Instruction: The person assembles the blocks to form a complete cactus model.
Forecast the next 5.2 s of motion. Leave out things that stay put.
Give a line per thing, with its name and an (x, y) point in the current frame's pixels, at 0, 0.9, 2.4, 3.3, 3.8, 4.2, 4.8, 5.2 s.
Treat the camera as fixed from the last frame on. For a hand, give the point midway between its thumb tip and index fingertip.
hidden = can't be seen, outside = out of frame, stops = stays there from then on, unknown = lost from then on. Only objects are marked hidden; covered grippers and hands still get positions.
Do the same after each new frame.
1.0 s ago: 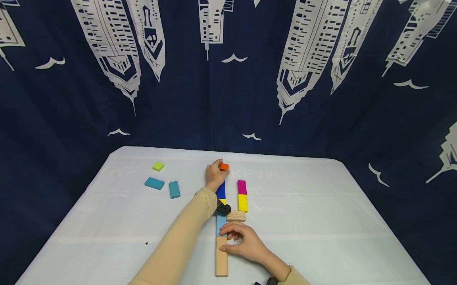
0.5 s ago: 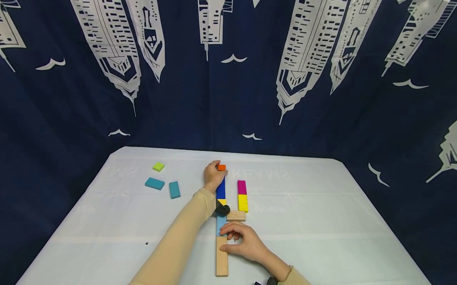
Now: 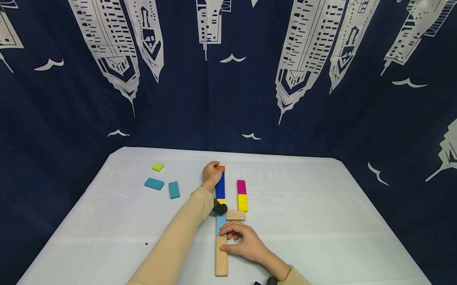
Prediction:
teal rectangular block: (174, 190) (174, 190) (174, 190) (174, 190) (175, 189) (176, 188) (186, 184) (196, 183)
left hand: (225, 166) (224, 166) (181, 171) (176, 184) (178, 187) (179, 187) (191, 183) (201, 181)

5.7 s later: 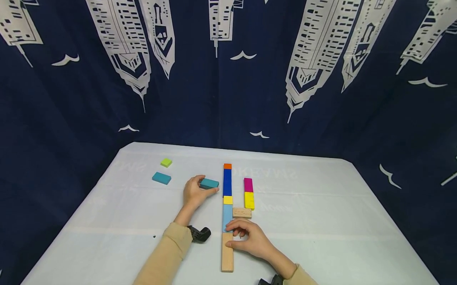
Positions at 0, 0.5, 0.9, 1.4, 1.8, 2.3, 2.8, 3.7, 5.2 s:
teal rectangular block: (161, 178) (161, 178) (161, 178) (161, 178) (161, 178) (161, 178) (161, 177) (162, 178) (200, 172)
left hand: (216, 182) (212, 184) (214, 185) (215, 185) (210, 179) (182, 167) (168, 172) (167, 177) (205, 171)

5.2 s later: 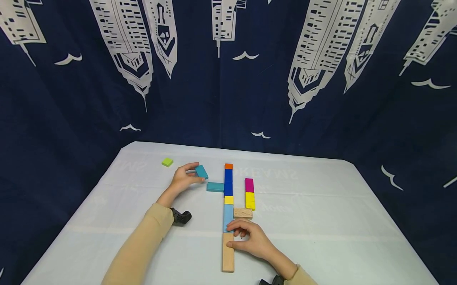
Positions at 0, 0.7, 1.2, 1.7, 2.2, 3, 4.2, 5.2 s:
teal rectangular block: (201, 172) (207, 174) stops
left hand: (206, 171) (213, 173) (211, 171) (214, 172) (214, 172) (192, 155) (170, 162) (178, 159)

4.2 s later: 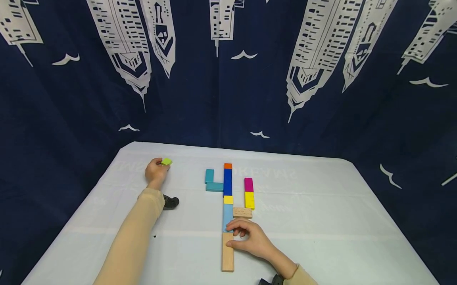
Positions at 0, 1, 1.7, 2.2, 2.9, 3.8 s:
small lime green square block: (166, 162) (175, 160) (197, 158) (207, 163) (209, 165) (210, 166)
left hand: (169, 162) (177, 160) (200, 157) (210, 162) stops

